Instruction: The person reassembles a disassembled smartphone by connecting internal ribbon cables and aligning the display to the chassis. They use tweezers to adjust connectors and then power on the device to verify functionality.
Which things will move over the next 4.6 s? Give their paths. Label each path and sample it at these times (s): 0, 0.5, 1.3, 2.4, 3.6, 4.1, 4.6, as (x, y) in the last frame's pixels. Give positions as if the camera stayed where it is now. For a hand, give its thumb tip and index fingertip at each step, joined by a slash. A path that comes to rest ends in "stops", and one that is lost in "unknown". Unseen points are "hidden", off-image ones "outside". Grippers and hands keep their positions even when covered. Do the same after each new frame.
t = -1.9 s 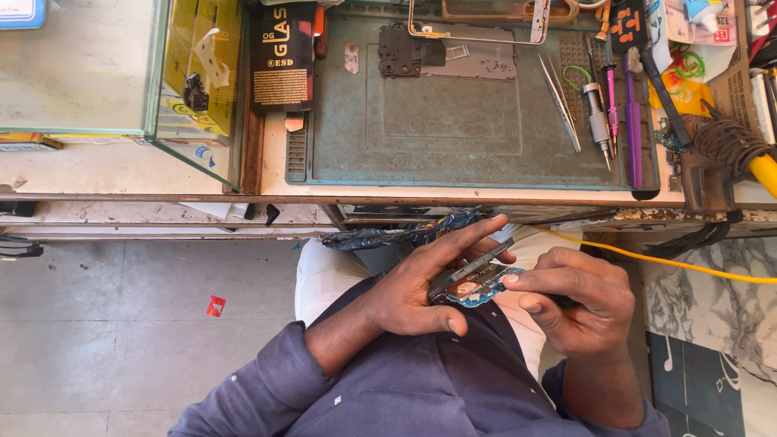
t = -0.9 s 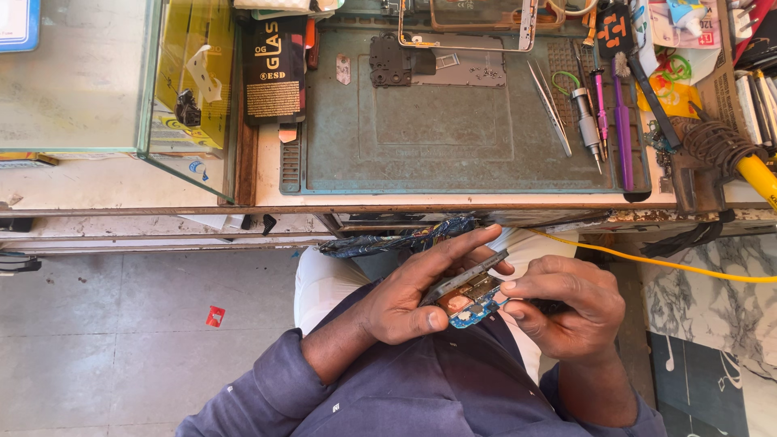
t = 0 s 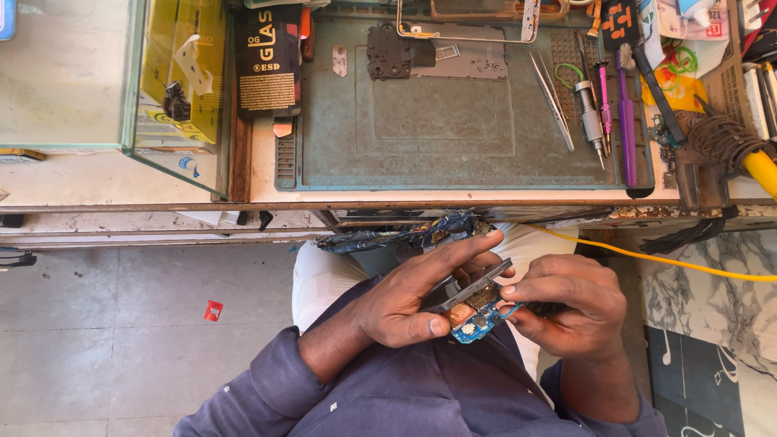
opened black smartphone: (474, 297) (478, 300) (461, 273) (439, 261) (440, 261) (425, 251) (436, 252)
small dark phone speaker cover: hidden hidden (539, 289) hidden hidden hidden (538, 145)
left hand: (441, 329)/(484, 236) (445, 332)/(484, 237) (425, 288)/(476, 212) (398, 211)/(461, 183) (401, 209)/(469, 184) (380, 199)/(449, 168) (393, 197)/(463, 165)
right hand: (504, 314)/(511, 287) (494, 315)/(501, 293) (494, 291)/(512, 256) (471, 260)/(467, 234) unknown

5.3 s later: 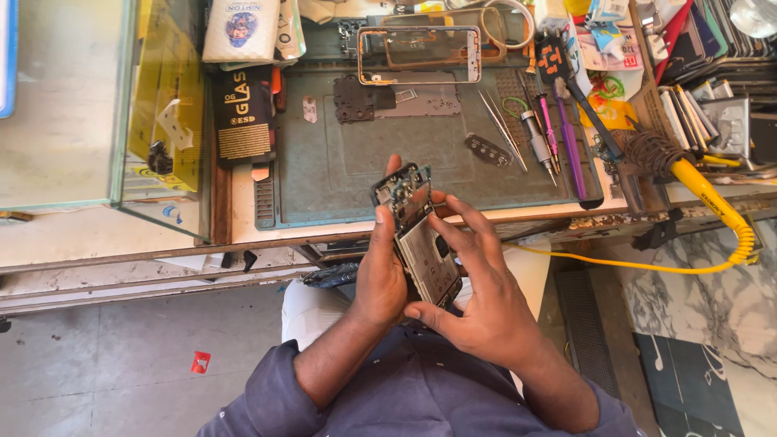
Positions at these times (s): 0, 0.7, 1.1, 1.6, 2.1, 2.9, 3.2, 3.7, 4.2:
opened black smartphone: (419, 240) (459, 239) (473, 251) (459, 276) (463, 313) (467, 317) (467, 318) (458, 314) (469, 316)
left hand: (374, 209)/(393, 161) (490, 224)/(445, 151) (500, 224)/(475, 160) (453, 237)/(441, 200) (462, 268)/(446, 239) (478, 282)/(451, 240) (478, 285)/(450, 240) (465, 283)/(467, 228) (449, 259)/(485, 216)
right hand: (408, 314)/(434, 218) (456, 309)/(476, 221) (484, 312)/(478, 222) (469, 336)/(460, 253) (481, 315)/(470, 299) (481, 322)/(478, 308) (481, 322)/(476, 307) (471, 328)/(468, 309) (471, 282)/(480, 256)

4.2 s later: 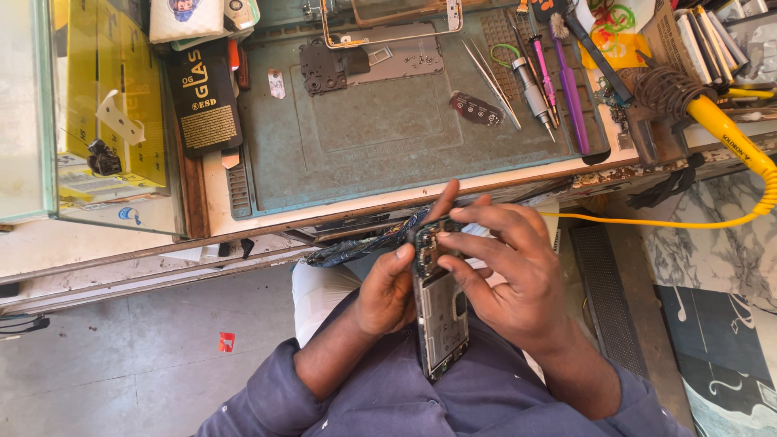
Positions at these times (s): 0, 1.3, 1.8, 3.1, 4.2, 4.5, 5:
opened black smartphone: (439, 301) (469, 304) (466, 308) (460, 298) stops
left hand: (406, 244)/(454, 186) (468, 258)/(482, 267) (473, 271)/(463, 289) (469, 269)/(482, 264) (461, 259)/(480, 247) (472, 274)/(486, 264) (469, 268)/(478, 261)
right hand: (442, 262)/(447, 235) (494, 252)/(481, 229) (476, 254)/(477, 247) (502, 255)/(485, 225) (496, 250)/(486, 210) (486, 234)/(471, 228) (487, 230)/(474, 213)

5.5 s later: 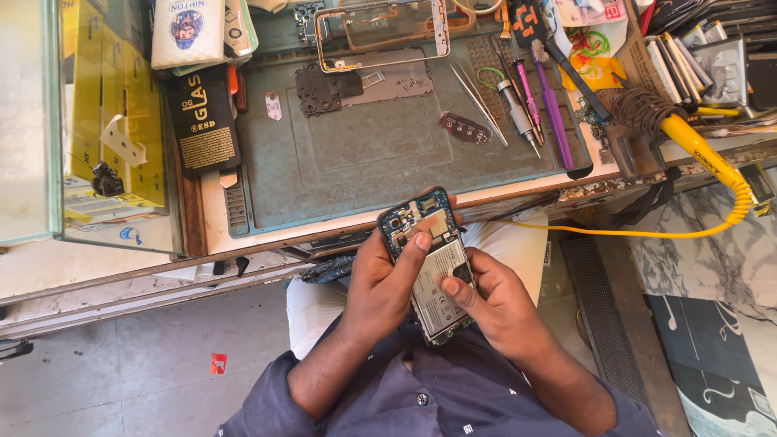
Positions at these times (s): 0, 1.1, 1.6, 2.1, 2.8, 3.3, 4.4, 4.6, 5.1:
opened black smartphone: (429, 266) (429, 324) (447, 325) (450, 324) stops
left hand: (425, 234)/(434, 195) (425, 314)/(439, 260) (465, 289)/(464, 253) (471, 288)/(470, 249) (475, 291)/(475, 249) (483, 280)/(484, 249) (489, 287)/(483, 249) stops
right hand: (449, 281)/(435, 260) (445, 316)/(423, 328) (471, 337)/(434, 305) (474, 333)/(436, 309) (472, 335)/(441, 305) (481, 331)/(447, 304) (487, 332)/(451, 297) (488, 332)/(454, 292) (487, 333)/(453, 298)

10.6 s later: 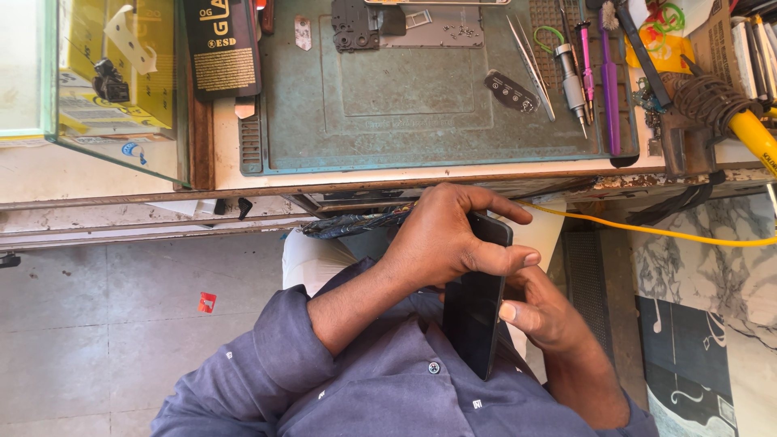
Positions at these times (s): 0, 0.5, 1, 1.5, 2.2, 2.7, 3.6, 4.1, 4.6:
opened black smartphone: (476, 296) (474, 300) (473, 300) (471, 300) (465, 284) (475, 270) (465, 256) (467, 272) (468, 276)
left hand: (529, 264)/(522, 220) (527, 267)/(520, 224) (526, 267)/(520, 224) (520, 268)/(516, 225) (495, 235)/(496, 195) (465, 203)/(479, 156) (446, 226)/(473, 185) (461, 200)/(479, 194) (466, 211)/(483, 197)
right hand: (506, 310)/(469, 267) (508, 311)/(469, 265) (506, 311)/(467, 269) (504, 311)/(470, 262) (494, 317)/(439, 271) (523, 292)/(443, 247) (470, 313)/(466, 233) (517, 289)/(433, 256) (511, 302)/(441, 264)

